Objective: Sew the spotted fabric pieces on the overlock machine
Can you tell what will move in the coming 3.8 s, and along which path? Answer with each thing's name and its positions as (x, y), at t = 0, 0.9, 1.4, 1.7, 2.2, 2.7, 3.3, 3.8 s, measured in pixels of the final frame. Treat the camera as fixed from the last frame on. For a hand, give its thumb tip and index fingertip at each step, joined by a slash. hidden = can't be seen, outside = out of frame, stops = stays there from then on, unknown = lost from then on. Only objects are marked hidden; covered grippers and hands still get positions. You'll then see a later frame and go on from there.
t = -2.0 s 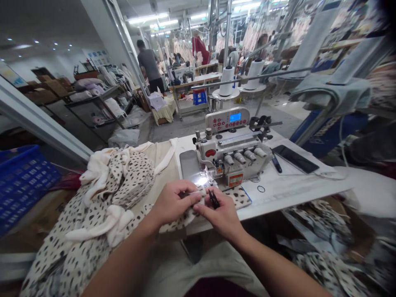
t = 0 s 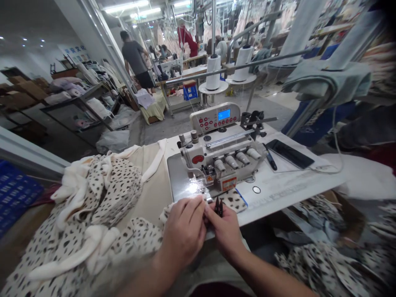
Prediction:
long spotted fabric strip: (204, 211) (210, 211) (208, 211) (208, 211) (211, 210) (205, 212) (180, 202) (206, 213)
black thread snips: (218, 207) hidden hidden hidden hidden (233, 209) (205, 227) (234, 222)
left hand: (201, 215)/(208, 201) (203, 212)/(209, 205) (202, 208)/(207, 201) (204, 203)/(206, 197) (201, 210)/(207, 197) (196, 198)/(199, 194) (174, 198)/(167, 187) (216, 230)/(216, 214)
right hand: (205, 206)/(206, 213) (214, 194)/(223, 203) (214, 192)/(221, 200) (212, 190)/(218, 198) (226, 205)/(229, 214) (238, 216)/(235, 215) (207, 224)/(207, 233) (220, 214)/(218, 206)

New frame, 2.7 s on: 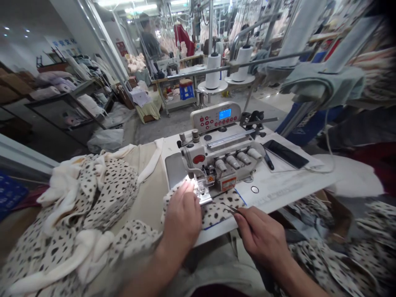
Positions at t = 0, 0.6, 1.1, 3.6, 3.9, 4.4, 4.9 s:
long spotted fabric strip: (205, 213) (179, 203) (206, 214) (191, 214) (196, 236) (203, 223) (200, 207)
black thread snips: (233, 210) (206, 229) (235, 223) hidden (209, 217) (219, 212) (220, 210)
left hand: (196, 199)/(199, 195) (173, 199)/(165, 188) (217, 232)/(216, 215) (180, 192)/(182, 180) (190, 231)/(197, 213) (197, 226)/(204, 203) (203, 222)/(207, 211)
right hand: (238, 216)/(236, 215) (208, 226)/(208, 235) (221, 215)/(219, 207) unknown

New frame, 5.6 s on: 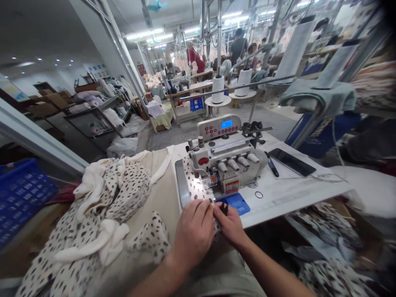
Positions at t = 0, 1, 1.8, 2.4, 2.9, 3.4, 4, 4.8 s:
long spotted fabric strip: (198, 190) (193, 188) (203, 193) (206, 204) (204, 193) (203, 191) (199, 188) (194, 193)
left hand: (211, 219)/(218, 206) (209, 215)/(214, 204) (204, 209)/(210, 201) (203, 201)/(207, 193) (202, 203)/(208, 199) (202, 205)/(208, 203) (202, 205)/(208, 203) (180, 215)/(182, 210)
right hand: (214, 207)/(212, 214) (212, 207)/(209, 213) (207, 212)/(206, 213) (207, 211)/(206, 213) (205, 210)/(208, 218) (205, 208)/(208, 217) (205, 208)/(209, 217) (208, 211)/(208, 213)

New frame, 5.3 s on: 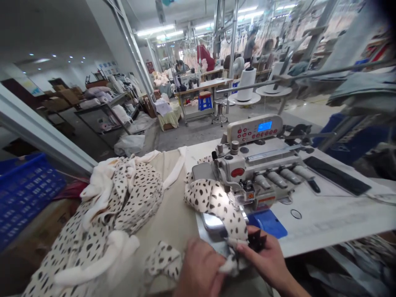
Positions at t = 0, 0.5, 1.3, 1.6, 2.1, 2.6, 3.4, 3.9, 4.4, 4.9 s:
long spotted fabric strip: (217, 204) (216, 200) (223, 200) (219, 195) (217, 192) (232, 218) (237, 218) (237, 210) (233, 206) (227, 202)
black thread snips: (256, 241) (256, 243) (257, 239) (257, 240) (258, 236) (264, 240) (265, 236) (267, 238) (262, 237) (261, 237)
left hand: (223, 265)/(225, 267) (234, 241)/(241, 229) (238, 234)/(248, 228) (236, 228)/(245, 219) (234, 219)/(238, 208) (217, 250)/(220, 245) (246, 260)/(257, 253) (246, 239)/(249, 225) (244, 239)/(250, 230) (244, 237)/(246, 226)
right hand: (238, 243)/(236, 236) (239, 243)/(239, 244) (240, 242)/(239, 240) (243, 239)/(239, 240) (243, 235)/(241, 237) (249, 249)/(241, 236) (251, 238)/(246, 237) (254, 237)/(247, 239) (248, 232)/(240, 234) (247, 233)/(239, 235)

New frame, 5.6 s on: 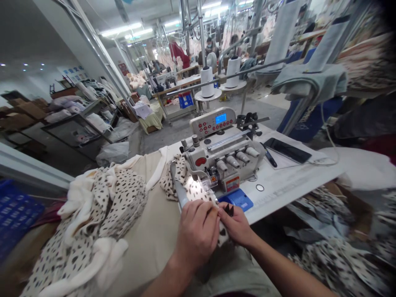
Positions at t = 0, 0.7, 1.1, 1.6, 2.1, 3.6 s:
long spotted fabric strip: (196, 190) (196, 189) (195, 188) (189, 180) (180, 171) (233, 248)
left hand: (215, 218)/(220, 209) (215, 218)/(219, 208) (213, 218)/(217, 208) (205, 205)/(206, 196) (187, 190)/(189, 187) outside
right hand: (217, 209)/(215, 214) (217, 210)/(213, 214) (216, 210)/(216, 216) (215, 204)/(214, 213) (226, 207)/(229, 210) (252, 205)/(246, 198)

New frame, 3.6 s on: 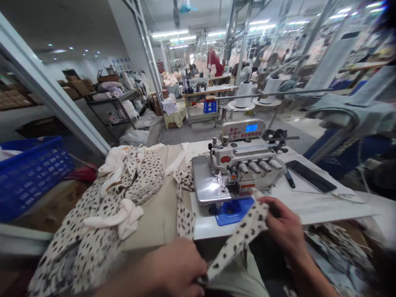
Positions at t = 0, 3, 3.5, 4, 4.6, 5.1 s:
curved spotted fabric piece: hidden hidden (144, 179) (162, 202) (169, 213) (171, 213)
left hand: (200, 296)/(196, 286) (156, 198)/(157, 199) (150, 175)/(148, 172) (159, 194)/(177, 183) (105, 195)/(115, 189) (100, 203)/(93, 208)

